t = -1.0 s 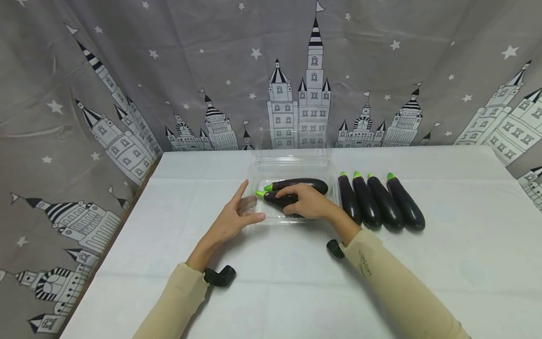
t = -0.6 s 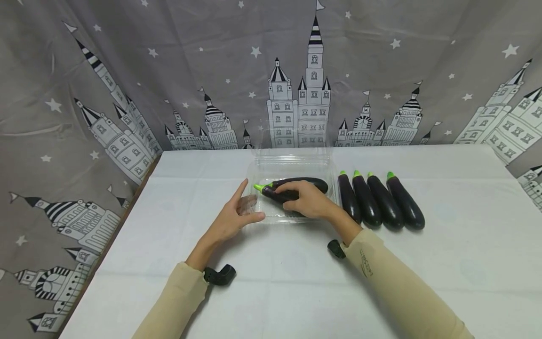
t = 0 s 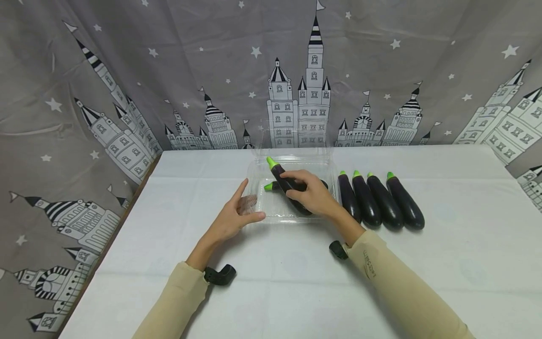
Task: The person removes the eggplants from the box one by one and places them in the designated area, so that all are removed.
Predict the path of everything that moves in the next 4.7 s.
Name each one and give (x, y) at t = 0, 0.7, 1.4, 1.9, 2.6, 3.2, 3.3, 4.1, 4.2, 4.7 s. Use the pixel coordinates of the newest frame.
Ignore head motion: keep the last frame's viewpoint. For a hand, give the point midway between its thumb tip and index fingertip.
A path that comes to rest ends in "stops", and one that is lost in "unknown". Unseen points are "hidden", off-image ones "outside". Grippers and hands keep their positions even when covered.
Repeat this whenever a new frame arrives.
dark purple eggplant: (290, 187) (295, 180) (296, 176) (307, 172) (342, 182) (376, 185) (384, 188) (427, 191) (429, 193) (430, 197)
right hand: (273, 184) (280, 176) (282, 171) (294, 168) (326, 176) (361, 179) (369, 181) (410, 183) (412, 185) (412, 190)

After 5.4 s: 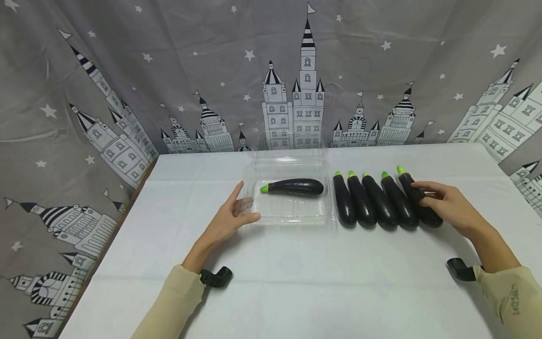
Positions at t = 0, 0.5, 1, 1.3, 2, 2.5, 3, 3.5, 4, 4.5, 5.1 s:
right hand: (404, 192) (402, 194) (406, 193) (405, 195) (406, 194) (406, 194) (409, 190) (405, 183) (382, 186) (358, 188) (323, 187)

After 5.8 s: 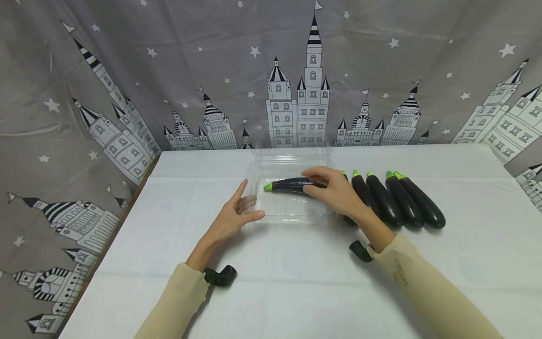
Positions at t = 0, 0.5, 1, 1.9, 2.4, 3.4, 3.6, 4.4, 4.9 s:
right hand: (292, 181) (281, 176) (278, 181) (277, 191) (278, 190) (278, 189) (277, 188) (278, 177) (279, 175)

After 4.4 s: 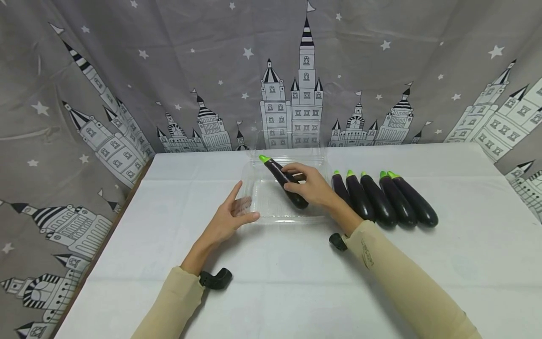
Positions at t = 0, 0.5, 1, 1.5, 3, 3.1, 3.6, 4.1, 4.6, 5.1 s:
dark purple eggplant: (285, 183) (289, 181) (294, 178) (298, 174) (374, 180) (383, 181) (425, 182) (446, 195) (444, 200) (436, 202)
right hand: (273, 178) (274, 177) (278, 173) (283, 169) (361, 173) (369, 173) (412, 173) (430, 184) (426, 189) (419, 191)

